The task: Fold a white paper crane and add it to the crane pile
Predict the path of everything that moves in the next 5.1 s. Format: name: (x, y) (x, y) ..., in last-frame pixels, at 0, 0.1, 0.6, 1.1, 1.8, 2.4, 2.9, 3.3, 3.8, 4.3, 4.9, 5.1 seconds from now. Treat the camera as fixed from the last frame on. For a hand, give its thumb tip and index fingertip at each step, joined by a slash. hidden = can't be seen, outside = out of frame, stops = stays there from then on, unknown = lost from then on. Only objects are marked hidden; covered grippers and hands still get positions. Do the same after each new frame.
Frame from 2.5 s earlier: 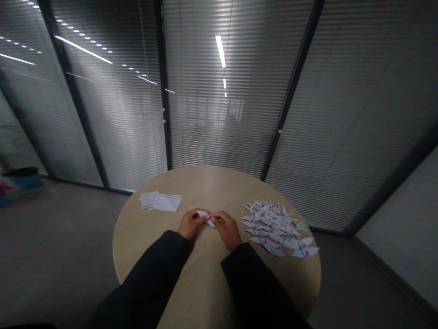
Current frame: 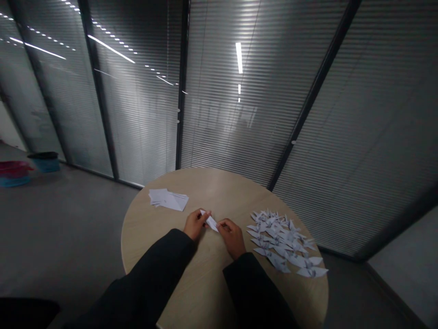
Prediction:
partly folded white paper crane: (211, 222) (211, 221) (213, 222) (214, 218) (215, 220) (215, 219) (215, 218) (216, 218) (217, 218) (217, 220) (219, 221) (221, 218)
left hand: (211, 212)/(209, 218) (211, 212)/(209, 218) (213, 212)/(212, 218) (217, 223)/(214, 217) (217, 225)/(216, 220) (215, 226)/(217, 223) (216, 224)/(219, 219) (214, 221)/(219, 216) (217, 222)/(217, 218) stops

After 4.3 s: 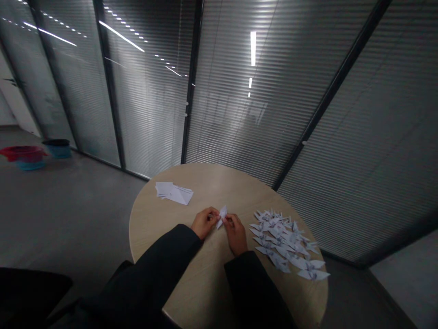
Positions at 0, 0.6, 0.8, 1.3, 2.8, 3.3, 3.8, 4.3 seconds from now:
left hand: (220, 217)/(219, 217) (220, 218)/(222, 219) (221, 216)/(222, 218) (223, 222)/(218, 217) (220, 220)/(221, 214) (223, 221)/(224, 218) (225, 225)/(223, 222) (225, 226)/(222, 225)

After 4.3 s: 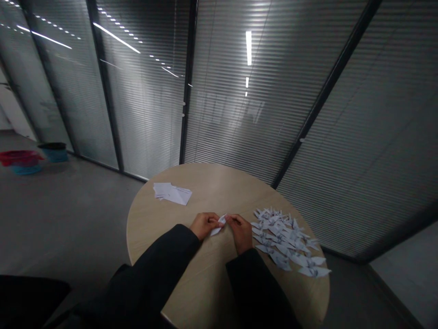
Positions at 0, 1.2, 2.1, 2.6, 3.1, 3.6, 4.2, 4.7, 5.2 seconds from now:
partly folded white paper crane: (220, 223) (219, 224) (222, 221) (215, 219) (215, 220) (215, 219) (218, 212) (217, 211) (216, 209)
left hand: (225, 225)/(222, 224) (223, 227)/(222, 224) (223, 230)/(219, 219) (217, 213)/(211, 207) (221, 219)/(216, 216) (217, 210)/(217, 217) (220, 216)/(220, 221) (222, 218)/(219, 220) (220, 216)/(219, 218)
right hand: (226, 216)/(225, 218) (225, 217)/(223, 219) (227, 215)/(228, 222) (215, 224)/(216, 229) stops

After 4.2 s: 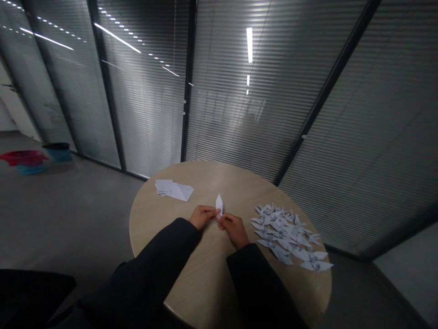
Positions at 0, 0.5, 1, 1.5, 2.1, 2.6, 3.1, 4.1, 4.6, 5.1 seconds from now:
partly folded white paper crane: (219, 207) (218, 205) (216, 204) (221, 212) (223, 212) (222, 213) (223, 216) (221, 212) (219, 208) (219, 205)
left hand: (221, 211)/(221, 216) (223, 212)/(220, 215) (221, 210)/(219, 212) (225, 220)/(221, 221) (225, 219)/(224, 221) (225, 219)/(223, 222) (226, 223)/(224, 224) (222, 214)/(223, 216) (221, 213)/(222, 213) (219, 211)/(221, 209)
right hand: (218, 216)/(217, 222) (216, 218)/(216, 224) (217, 218)/(217, 223) (223, 214)/(225, 211) (224, 214)/(226, 213) (225, 214)/(225, 215) (222, 216)/(222, 212) (226, 217)/(216, 212) (221, 218)/(214, 211) (221, 217)/(212, 208)

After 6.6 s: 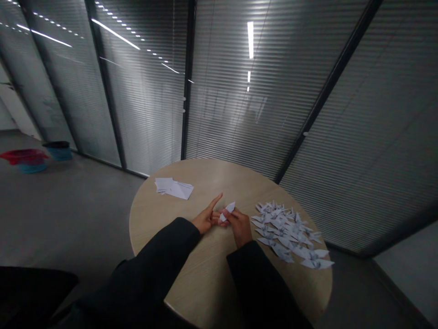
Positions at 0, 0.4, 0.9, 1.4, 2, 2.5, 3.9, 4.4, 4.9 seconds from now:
partly folded white paper crane: (227, 211) (227, 211) (219, 218) (214, 219) (217, 213) stops
left hand: (225, 224)/(220, 196) (225, 219)/(222, 206) (218, 208)/(220, 208) (217, 211)/(218, 213) (218, 209)/(220, 211) (220, 205)/(222, 210) (221, 208)/(220, 209) (216, 201)/(218, 210) (216, 200)/(220, 210)
right hand: (224, 211)/(220, 212) (225, 210)/(221, 211) (219, 216)/(211, 215) (215, 219)/(212, 219) (216, 218)/(221, 211) (216, 219)/(225, 213) (217, 213)/(213, 220) stops

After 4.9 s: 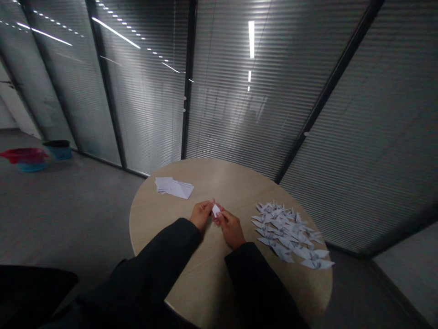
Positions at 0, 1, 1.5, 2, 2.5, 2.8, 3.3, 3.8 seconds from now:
left hand: (216, 200)/(220, 209) (216, 200)/(220, 207) (217, 200)/(222, 206) (221, 207)/(220, 206) stops
right hand: (217, 213)/(213, 219) (217, 214)/(213, 215) (218, 212)/(215, 218) (218, 213)/(219, 215) stops

